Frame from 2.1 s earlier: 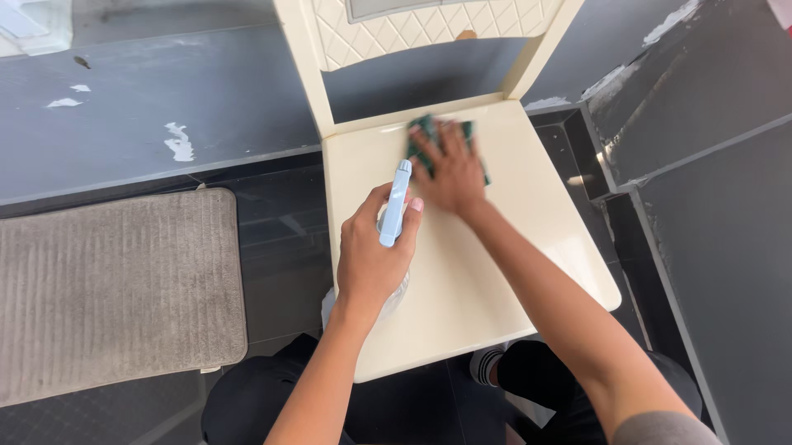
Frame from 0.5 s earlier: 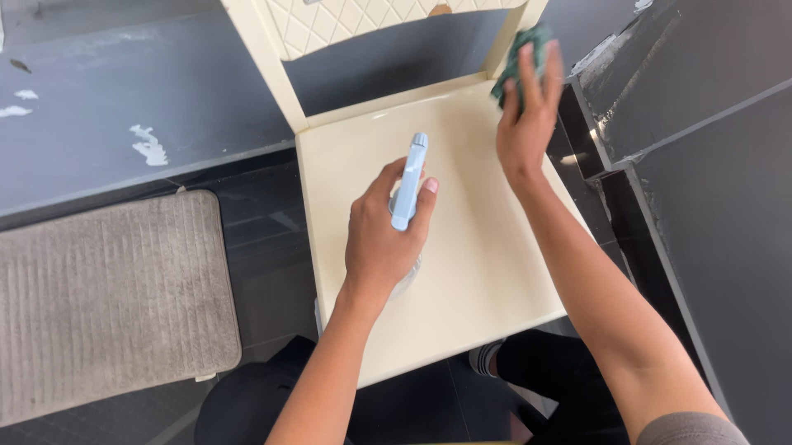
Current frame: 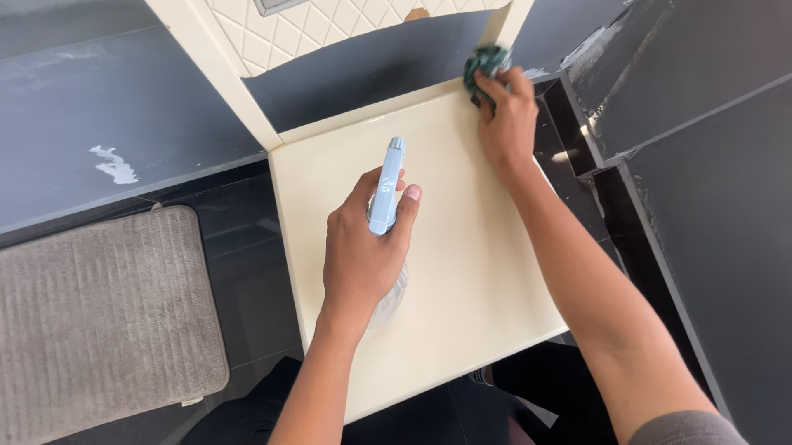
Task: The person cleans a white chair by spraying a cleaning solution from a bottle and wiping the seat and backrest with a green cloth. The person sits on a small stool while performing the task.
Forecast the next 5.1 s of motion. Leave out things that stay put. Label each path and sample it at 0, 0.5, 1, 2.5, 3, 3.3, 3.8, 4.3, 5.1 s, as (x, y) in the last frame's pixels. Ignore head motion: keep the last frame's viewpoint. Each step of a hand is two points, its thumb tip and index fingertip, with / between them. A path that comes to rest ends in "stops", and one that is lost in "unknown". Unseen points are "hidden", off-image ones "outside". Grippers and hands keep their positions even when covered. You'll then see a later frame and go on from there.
clear spray bottle with blue nozzle: (385, 225) (383, 244) (358, 268) (348, 294) (374, 275) (402, 266) (397, 275) (337, 286) (354, 280)
green plaid cloth: (488, 73) (473, 164) (497, 215) (445, 254) (507, 129) (503, 108) (503, 152) (441, 177) (501, 145)
left hand: (421, 183)/(400, 170) (412, 206)/(398, 187) (387, 221)/(385, 211) (376, 244)/(369, 232) (407, 232)/(398, 216) (435, 239)/(418, 222) (434, 243)/(408, 209) (359, 245)/(359, 229) (380, 240)/(374, 226)
right hand: (490, 94)/(481, 67) (450, 159)/(465, 161) (493, 214)/(476, 202) (425, 255)/(430, 244) (498, 110)/(501, 105) (494, 87)/(503, 82) (479, 158)/(485, 125) (415, 194)/(418, 152) (468, 153)/(481, 119)

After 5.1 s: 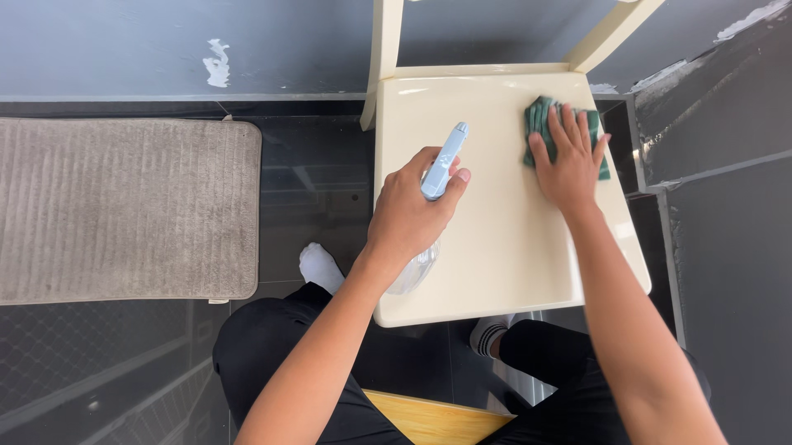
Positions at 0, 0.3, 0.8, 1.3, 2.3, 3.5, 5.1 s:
clear spray bottle with blue nozzle: (427, 208) (430, 209) (443, 208) (411, 212) (366, 172) (408, 9) outside
green plaid cloth: (561, 137) (449, 149) (583, 150) (491, 186) (454, 144) outside outside
left hand: (467, 173)/(455, 165) (471, 171)/(458, 159) (482, 176)/(466, 158) (447, 174)/(438, 175) (391, 132)/(385, 130) outside outside
right hand: (528, 138)/(548, 111) (431, 176)/(433, 137) (558, 156)/(577, 129) (465, 203)/(473, 167) (428, 160)/(435, 128) outside outside

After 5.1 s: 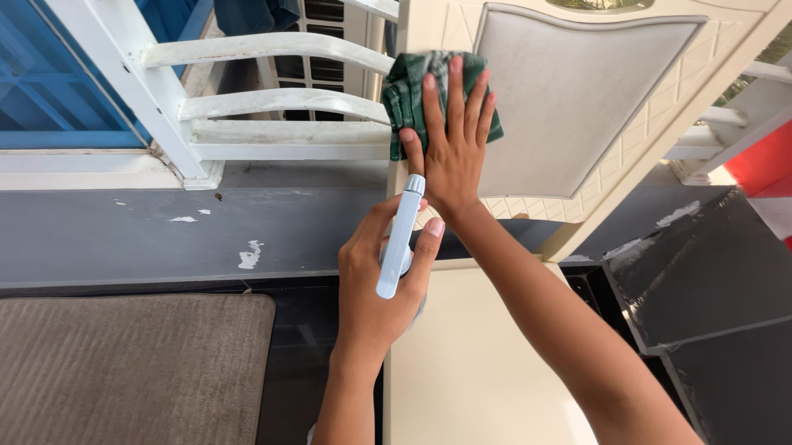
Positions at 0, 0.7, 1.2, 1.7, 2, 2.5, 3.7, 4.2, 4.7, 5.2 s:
clear spray bottle with blue nozzle: (401, 256) (448, 254) (440, 264) (468, 272) (475, 270) (486, 277) (447, 256) (458, 259) (450, 264) (468, 268)
green plaid cloth: (439, 104) (570, 47) (546, 123) (554, 150) (621, 160) (614, 162) (470, 165) (562, 164) (560, 170) (593, 141)
left hand: (440, 221)/(422, 199) (493, 223)/(475, 202) (479, 230)/(462, 219) (512, 249)/(494, 244) (515, 250)/(496, 249) (533, 258)/(512, 243) (482, 220)/(462, 204) (494, 235)/(475, 219) (491, 238)/(472, 230) (509, 240)/(491, 235)
right hand: (404, 128)/(427, 74) (541, 56)/(568, 13) (516, 151)/(526, 115) (539, 173)/(555, 140) (608, 173)/(639, 148) (609, 183)/(637, 160) (440, 190)/(461, 162) (527, 178)/(552, 158) (541, 191)/(551, 168) (572, 159)/(598, 133)

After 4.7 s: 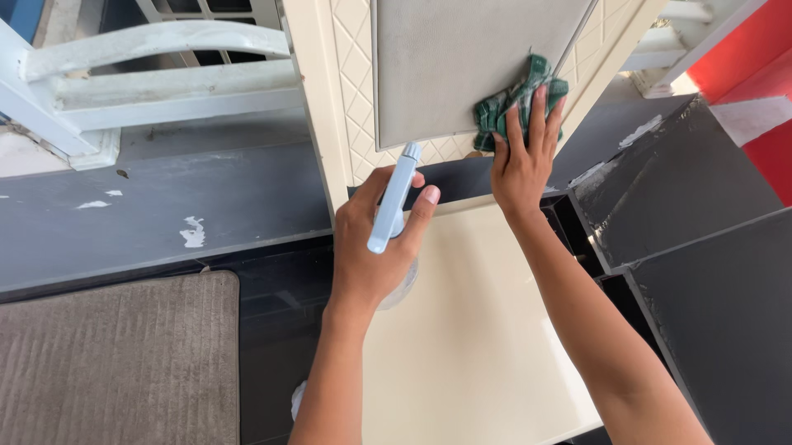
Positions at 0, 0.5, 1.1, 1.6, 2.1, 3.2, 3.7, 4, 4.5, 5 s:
clear spray bottle with blue nozzle: (394, 226) (412, 230) (375, 214) (403, 224) (429, 230) (472, 232) (475, 230) (476, 230) (462, 231) (412, 249)
green plaid cloth: (520, 105) (552, 67) (414, 29) outside (579, 7) (554, 20) (547, 72) (543, 97) (538, 131) (522, 151)
left hand: (435, 193)/(417, 186) (453, 194)/(436, 190) (412, 167)/(389, 150) (443, 180)/(426, 164) (475, 189)/(454, 169) (521, 208)/(499, 188) (526, 209)/(502, 187) (525, 208)/(501, 188) (508, 201)/(489, 186) (444, 217)/(432, 209)
right hand: (501, 131)/(510, 104) (530, 91)/(558, 58) (397, 49)/(410, 3) outside outside (526, 31)/outside unknown

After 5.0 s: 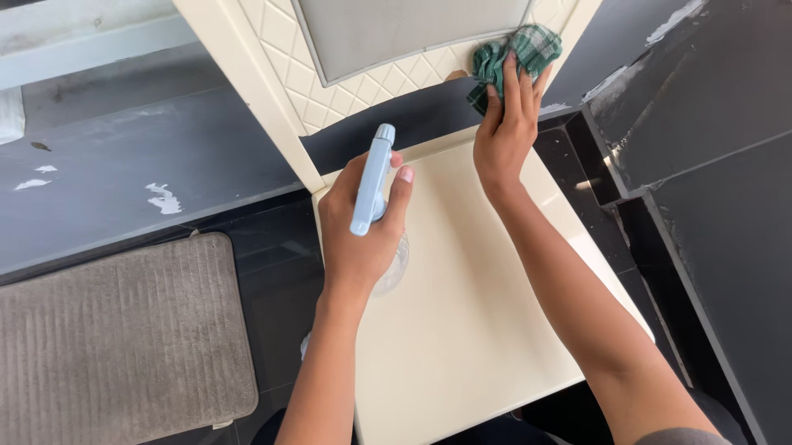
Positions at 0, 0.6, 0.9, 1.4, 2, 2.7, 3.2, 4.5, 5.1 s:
clear spray bottle with blue nozzle: (377, 210) (391, 197) (391, 199) (394, 201) (366, 201) (370, 190) (377, 195) (402, 310) (371, 304)
green plaid cloth: (514, 64) (514, 68) (484, 74) (461, 75) (416, 77) (417, 85) (435, 108) (472, 138) (356, 213)
left hand: (411, 168)/(398, 159) (424, 168)/(407, 151) (424, 166)/(409, 149) (421, 172)/(405, 154) (387, 162)/(371, 152) (389, 156)/(375, 145) (396, 160)/(381, 149) (431, 266)/(414, 260) (402, 258)/(383, 250)
right hand: (498, 75)/(512, 39) (487, 86)/(502, 57) (472, 94)/(483, 61) (463, 93)/(471, 63) (423, 100)/(416, 64) (422, 109)/(416, 75) (432, 121)/(430, 97) (445, 129)/(459, 120) (346, 251)/(335, 209)

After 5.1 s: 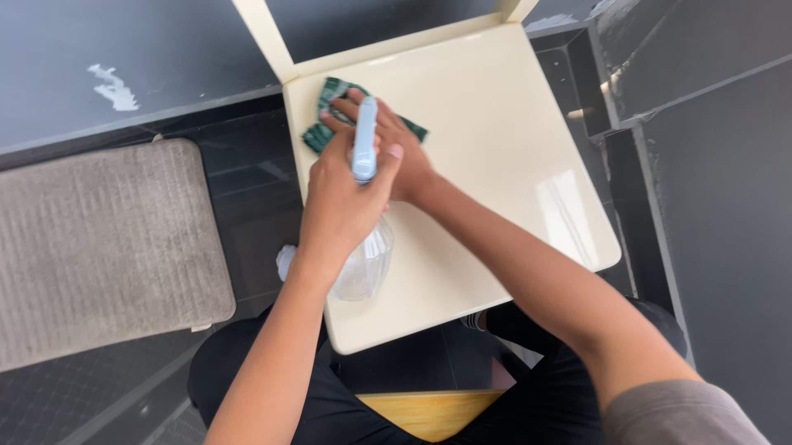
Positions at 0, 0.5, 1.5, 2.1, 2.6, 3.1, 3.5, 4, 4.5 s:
clear spray bottle with blue nozzle: (364, 200) (366, 209) (350, 187) (342, 219) (368, 231) (340, 233) (316, 214) (342, 221) (352, 216)
green plaid cloth: (353, 120) (466, 173) (453, 61) (473, 90) (487, 177) (549, 115) (397, 151) (521, 99) (478, 92)
left hand: (399, 149)/(379, 147) (402, 159)/(385, 156) (376, 136)/(353, 128) (373, 161)/(362, 171) (408, 176)/(391, 184) (378, 172)/(366, 183) (349, 151)/(340, 162) (384, 165)/(370, 180) (391, 155)/(378, 172)
right hand: (341, 160)/(331, 113) (438, 191)/(453, 150) (428, 24)/(449, 32) (444, 92)/(452, 57) (454, 172)/(483, 137) (537, 103)/(547, 78) (375, 169)/(377, 133) (493, 102)/(506, 73) (443, 94)/(464, 56)

